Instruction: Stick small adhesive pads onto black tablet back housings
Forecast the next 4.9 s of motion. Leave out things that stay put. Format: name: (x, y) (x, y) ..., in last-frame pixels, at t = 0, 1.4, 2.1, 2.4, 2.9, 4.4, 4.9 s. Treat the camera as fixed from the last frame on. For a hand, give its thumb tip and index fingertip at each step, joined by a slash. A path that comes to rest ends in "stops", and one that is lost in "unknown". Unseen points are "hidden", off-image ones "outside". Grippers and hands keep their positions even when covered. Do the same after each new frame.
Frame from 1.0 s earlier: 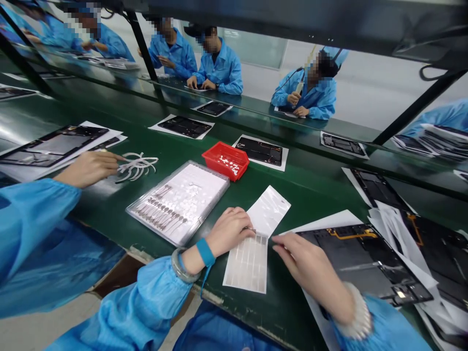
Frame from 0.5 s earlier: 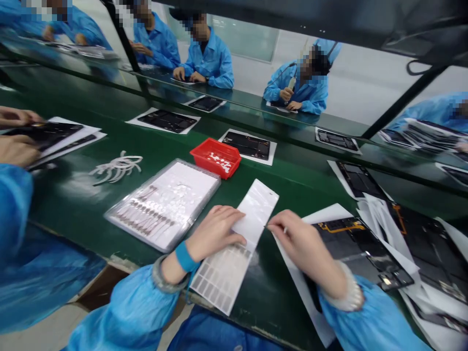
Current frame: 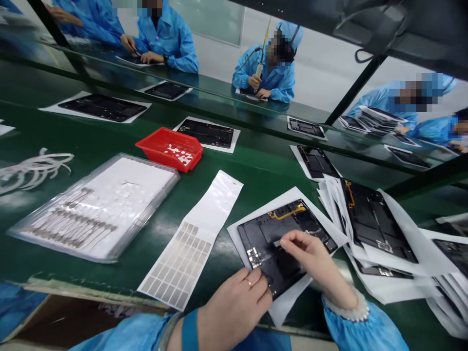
small grey adhesive pad: (277, 244) (259, 255) stops
left hand: (267, 297)/(269, 290) (250, 278)/(255, 267) (254, 278)/(258, 258) (254, 280)/(258, 258) (257, 275)/(259, 260) (258, 279)/(263, 251) (91, 189)/(109, 191)
right hand: (279, 241)/(281, 247) (261, 250)/(261, 260) (278, 238)/(273, 237) (286, 239)/(281, 236) (283, 242)/(279, 242) (282, 241)/(278, 242) unknown

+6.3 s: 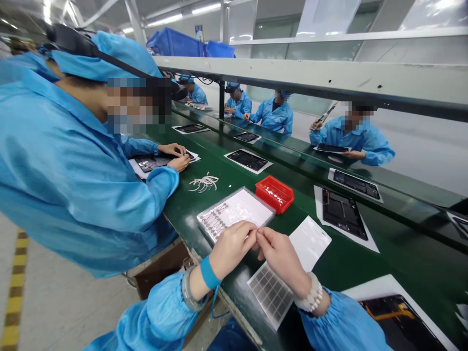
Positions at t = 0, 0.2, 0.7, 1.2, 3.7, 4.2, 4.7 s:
black tablet housing on white liner: (391, 327) (391, 327) (391, 327) outside (385, 221) stops
black tablet housing on white liner: (344, 214) (344, 214) (344, 214) (344, 214) (304, 187) (324, 232) outside
tiny white-backed adhesive piece: (257, 231) (273, 245) (337, 306) outside hidden hidden hidden
left hand: (252, 231)/(256, 236) (243, 221)/(250, 220) (337, 308)/(337, 325) outside unknown
right hand: (257, 235)/(255, 247) (261, 236)/(259, 246) (340, 309)/(339, 315) outside (323, 193)/(326, 194) unknown

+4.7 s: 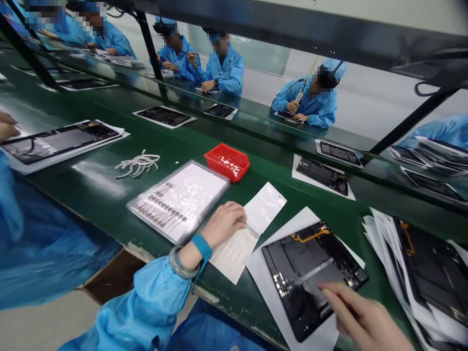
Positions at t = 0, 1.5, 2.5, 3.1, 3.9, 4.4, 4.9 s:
left hand: (243, 224)/(244, 223) (276, 291)/(281, 283) (275, 291)/(281, 283) (277, 292)/(284, 276) (281, 291)/(283, 278) (282, 292)/(285, 274) (282, 291)/(285, 275)
right hand: (315, 291)/(308, 293) (289, 269)/(288, 280) (288, 269)/(287, 280) (288, 270)/(287, 279) (306, 262)/(303, 261) stops

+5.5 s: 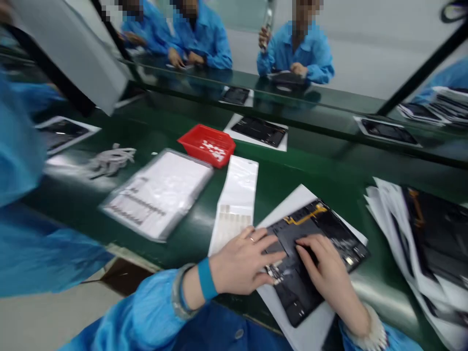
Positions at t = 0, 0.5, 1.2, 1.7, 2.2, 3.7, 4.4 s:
tiny white-backed adhesive piece: hidden hidden (149, 192) (164, 224) (166, 225) (351, 260) hidden
left hand: (279, 285)/(287, 257) (142, 179)/(140, 182) (141, 194)/(152, 199) (153, 235)/(163, 227) (158, 234)/(171, 228) (304, 299)/(302, 287) (302, 299)/(301, 289)

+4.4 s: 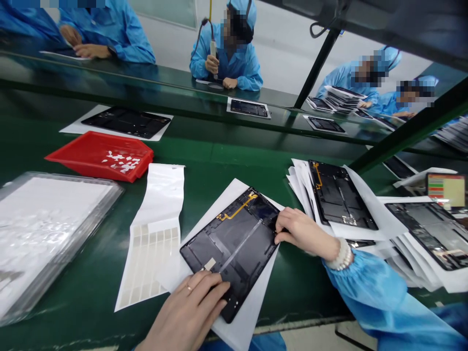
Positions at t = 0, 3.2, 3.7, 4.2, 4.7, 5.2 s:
white sheet of adhesive pads: (155, 234) (155, 234) (158, 235) (160, 238) (164, 241) (156, 238)
black tablet housing on white liner: (234, 252) (218, 139) stops
black tablet housing on white liner: (341, 195) (280, 233) (257, 244) (226, 259) stops
small grey adhesive pad: hidden hidden hidden hidden (143, 239) (214, 261)
left hand: (223, 300)/(229, 287) (240, 231)/(240, 224) (139, 241)/(142, 221) (144, 237)/(141, 242) (144, 241)/(140, 246) (203, 299)/(203, 300)
right hand: (273, 238)/(281, 236) (302, 231)/(296, 223) unknown

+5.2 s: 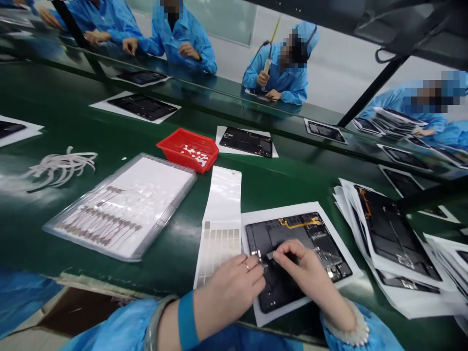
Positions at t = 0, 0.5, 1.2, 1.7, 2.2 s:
small grey adhesive pad: (271, 255) (262, 263) stops
left hand: (261, 286)/(259, 287) (247, 282)/(257, 276) (255, 285)/(261, 266) (256, 286)/(259, 265) (259, 277)/(261, 267)
right hand: (275, 253)/(276, 261) (267, 259)/(266, 269) (266, 259)/(266, 269) (281, 250)/(280, 258) (285, 244)/(283, 251)

